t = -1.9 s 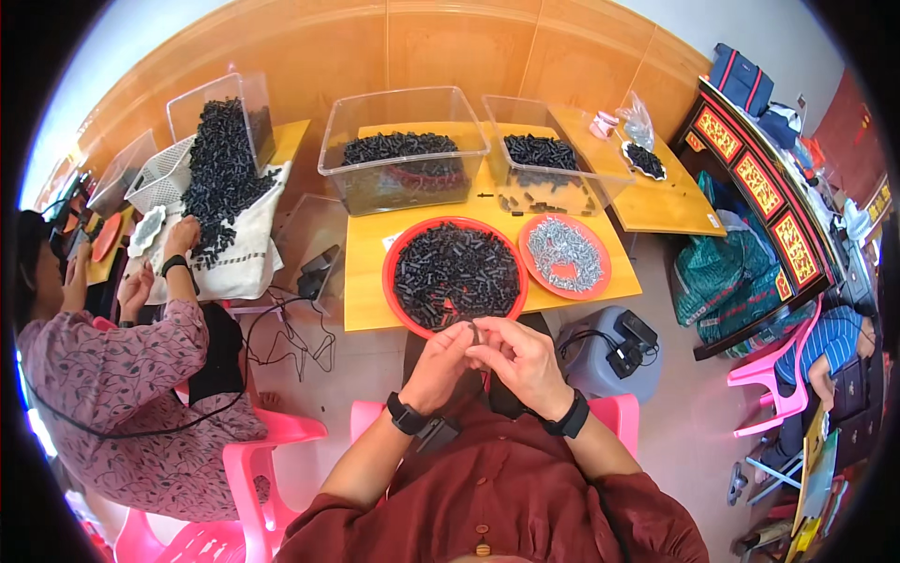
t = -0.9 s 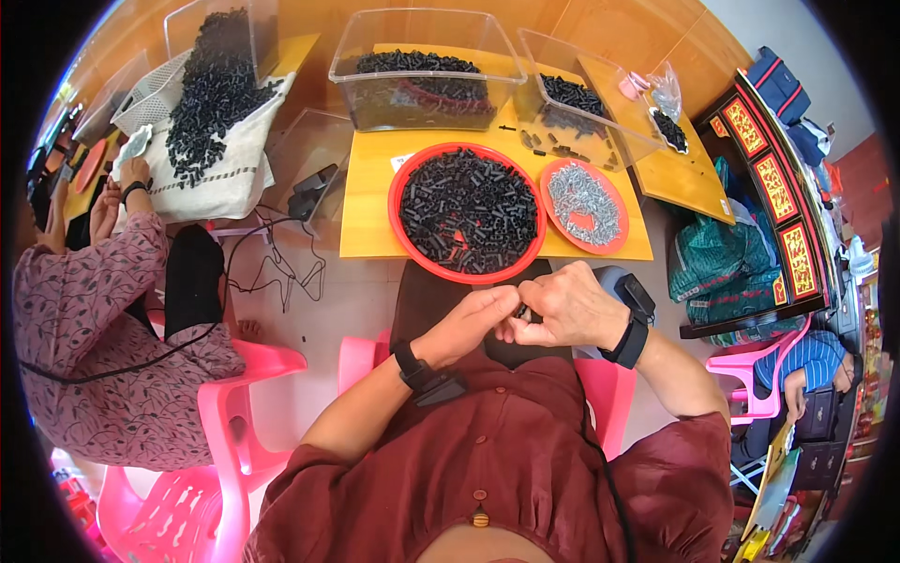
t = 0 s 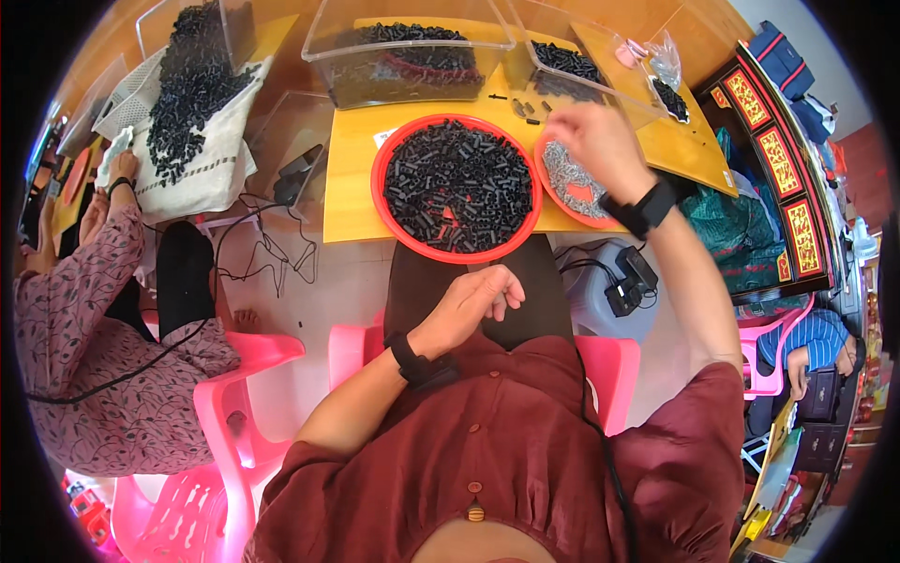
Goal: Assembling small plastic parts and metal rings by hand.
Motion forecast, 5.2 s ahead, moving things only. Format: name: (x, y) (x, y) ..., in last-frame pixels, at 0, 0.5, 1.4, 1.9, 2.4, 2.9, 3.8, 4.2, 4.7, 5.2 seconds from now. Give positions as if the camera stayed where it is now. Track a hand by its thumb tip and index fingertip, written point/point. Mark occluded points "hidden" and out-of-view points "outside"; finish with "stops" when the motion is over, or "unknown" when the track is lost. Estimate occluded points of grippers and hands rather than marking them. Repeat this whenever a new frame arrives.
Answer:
small metal spring ring: hidden hidden hidden hidden hidden (589, 185) (556, 244) (547, 263) (589, 211) (611, 203)
left hand: (499, 268)/(517, 302) (502, 266)/(516, 294) (474, 255)/(485, 254) (471, 260)/(481, 253) (444, 257)/(456, 246) (472, 277)/(485, 269) (527, 250)/(536, 241) (531, 266)/(537, 258) (581, 213)/(583, 209) (609, 201)/(610, 199)
right hand: (549, 130)/(555, 120) (456, 201)/(461, 195) (527, 243)/(522, 246) (584, 188)/(584, 186) (585, 195)/(588, 197) (594, 187)/(592, 190) (560, 252)/(557, 254) (557, 261)/(553, 251) (599, 215)/(590, 219) (614, 207)/(604, 210)

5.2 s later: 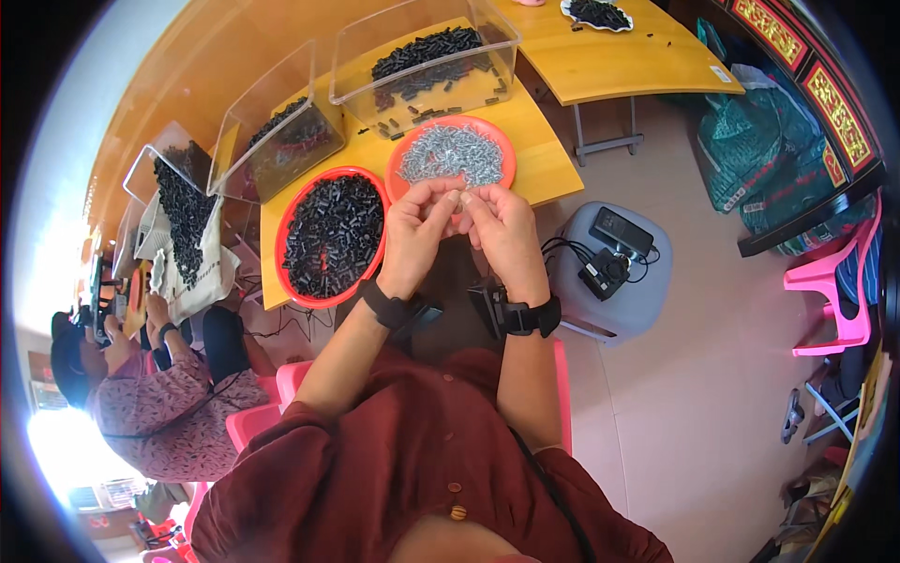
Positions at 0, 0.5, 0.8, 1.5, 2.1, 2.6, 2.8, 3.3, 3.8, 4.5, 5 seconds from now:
small metal spring ring: (461, 194) (454, 196) (429, 210) (368, 246) hidden hidden hidden hidden hidden hidden hidden
small black plastic part: hidden hidden hidden hidden hidden hidden hidden (298, 300) (301, 302) (316, 285) (310, 302)
left hand: (451, 195)/(459, 191) (443, 186)/(448, 193) (424, 177)/(430, 181) (355, 242)/(368, 236) (305, 280)/(317, 274) (308, 288)/(318, 283) (303, 286)/(314, 282) (295, 289)/(304, 279) (299, 291)/(306, 282) (311, 295)/(313, 287) (307, 294)/(311, 278)
right hand: (464, 197)/(460, 204) (469, 192)/(471, 194) (477, 191)/(476, 197) (374, 250)/(381, 247) (342, 242)/(343, 238) (351, 235)/(352, 233) (342, 236)/(345, 231) (302, 303)/(299, 291) (305, 307)/(302, 282) (312, 305)/(312, 278) (307, 321)/(305, 298)

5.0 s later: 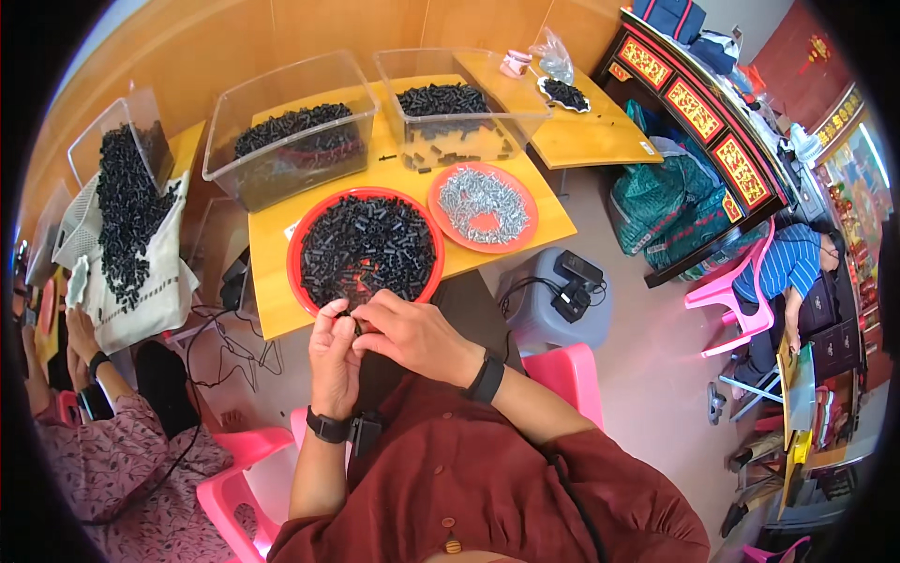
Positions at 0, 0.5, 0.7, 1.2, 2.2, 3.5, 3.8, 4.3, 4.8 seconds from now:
left hand: (346, 317)/(342, 300) (367, 324)/(381, 331) (380, 325)/(395, 337) (397, 333)/(408, 347) (387, 321)/(413, 342) (383, 325)/(408, 342) unknown
right hand: (362, 345)/(361, 317) (377, 348)/(379, 321) (388, 349)/(400, 324) (399, 356)/(417, 330) (443, 296)/(465, 285) (489, 215)/(484, 202) (494, 212)/(490, 201) (480, 204)/(476, 204) (489, 213)/(485, 214)

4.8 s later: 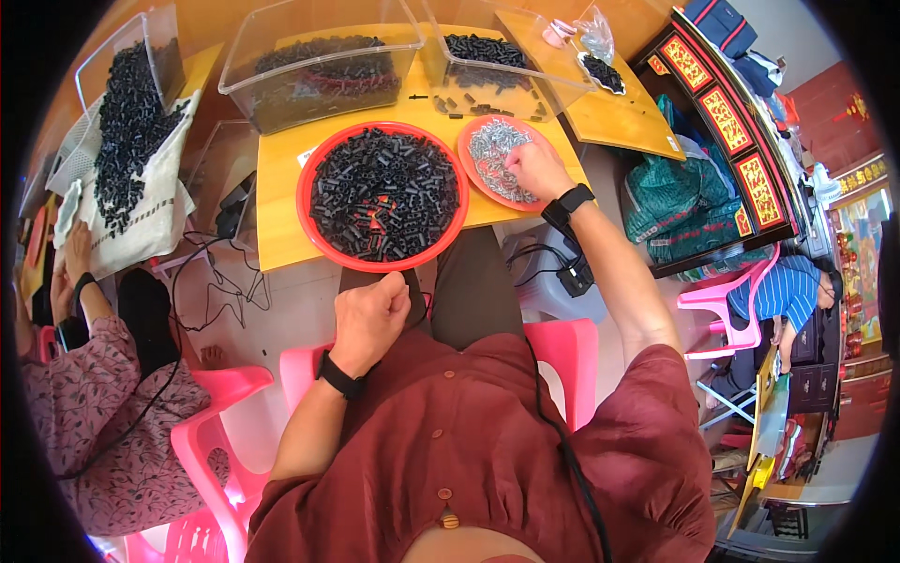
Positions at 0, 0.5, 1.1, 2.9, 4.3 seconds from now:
left hand: (405, 292)/(387, 303) (390, 267)/(368, 288) (370, 235)/(350, 248) (387, 248)/(369, 241) (404, 261)/(387, 264)
right hand: (512, 171)/(508, 172) (449, 234)/(452, 227) (352, 387)/(364, 360) (357, 373)/(354, 360) (513, 178)/(515, 176)

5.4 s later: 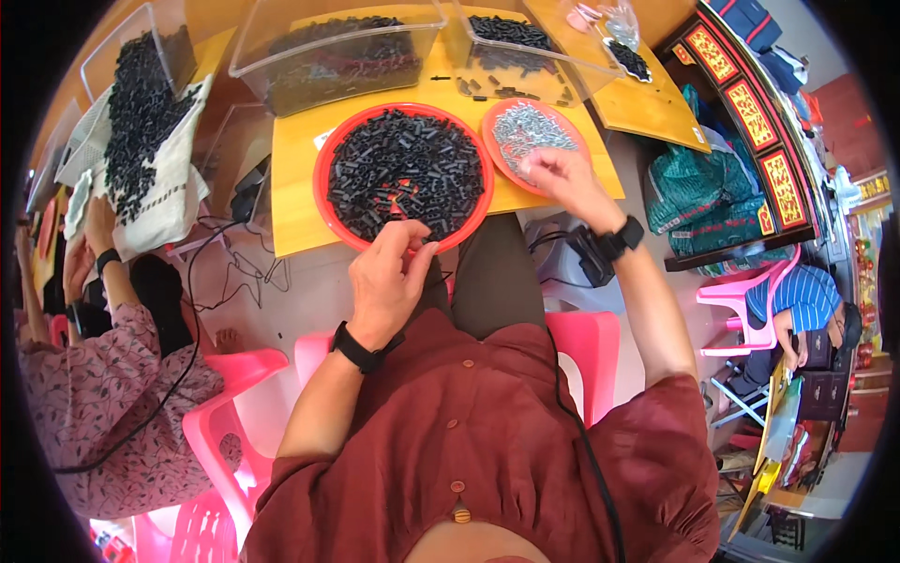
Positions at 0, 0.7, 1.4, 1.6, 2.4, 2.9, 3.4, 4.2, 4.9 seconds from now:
small metal spring ring: (523, 167) (455, 252) (534, 221) (538, 210) (550, 180) (529, 191) (500, 237) (475, 266) hidden
small black plastic part: hidden hidden hidden hidden hidden (433, 187) (473, 232) (467, 266) (458, 252)
left hand: (431, 247)/(421, 234) (422, 242)/(419, 236) (391, 173)/(393, 164) (386, 161)/(389, 154) (388, 184)/(394, 175) (431, 193)/(428, 188) (461, 237)/(465, 227) (461, 267)/(464, 259) (449, 257)/(452, 251)
right hand: (524, 173)/(526, 180) (465, 257)/(458, 254) (546, 225)/(530, 221) (554, 212)/(538, 207) (560, 183)/(547, 183) (539, 197)/(527, 196) (515, 242)/(510, 234) (493, 261)/(489, 256) (474, 257)/(470, 246)

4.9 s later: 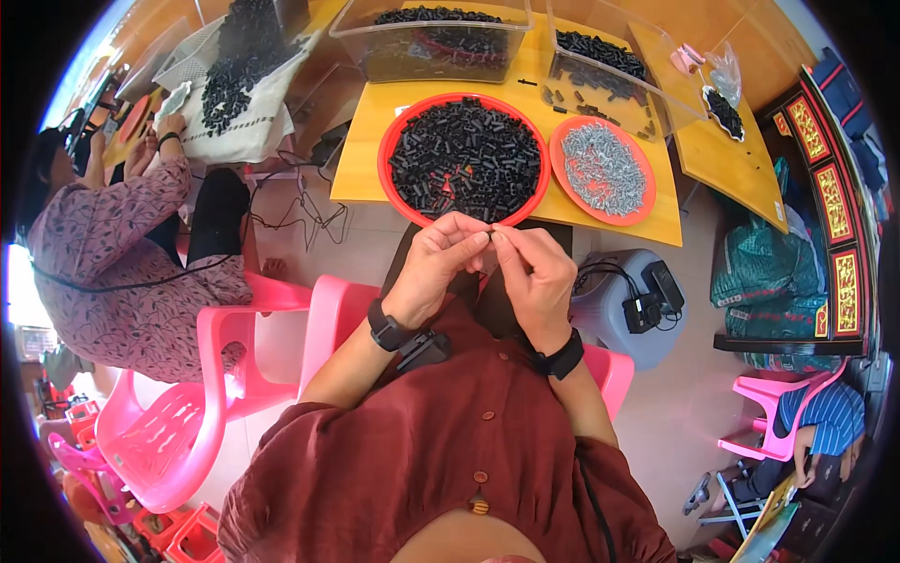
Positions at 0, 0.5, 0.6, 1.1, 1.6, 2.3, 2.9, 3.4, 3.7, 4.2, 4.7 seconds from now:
small black plastic part: (489, 232) (474, 229) (461, 225) (447, 230) (434, 208) (432, 219) (429, 222) (426, 220) (429, 223) (444, 234) hidden
small black plastic part: hidden hidden hidden hidden (444, 206) (433, 211) (429, 226) (428, 228) (431, 232) (448, 242) hidden
left hand: (479, 236)/(485, 232) (460, 227)/(471, 224) (445, 223)/(458, 220) (432, 227)/(443, 222) (422, 211)/(433, 201) (419, 217)/(431, 202) (419, 221)/(429, 206) (417, 219)/(430, 205) (421, 217)/(433, 199) (433, 228)/(453, 243) (448, 243)/(462, 264)
right hand: (502, 240)/(501, 230) (503, 214)/(508, 208) (495, 196)/(500, 190) (461, 169)/(467, 164) (454, 205)/(453, 195) (435, 230)/(446, 205) (430, 234)/(451, 222) (429, 236)/(447, 214) (428, 245)/(437, 208) (438, 255)/(451, 224) (454, 271)/(478, 249)

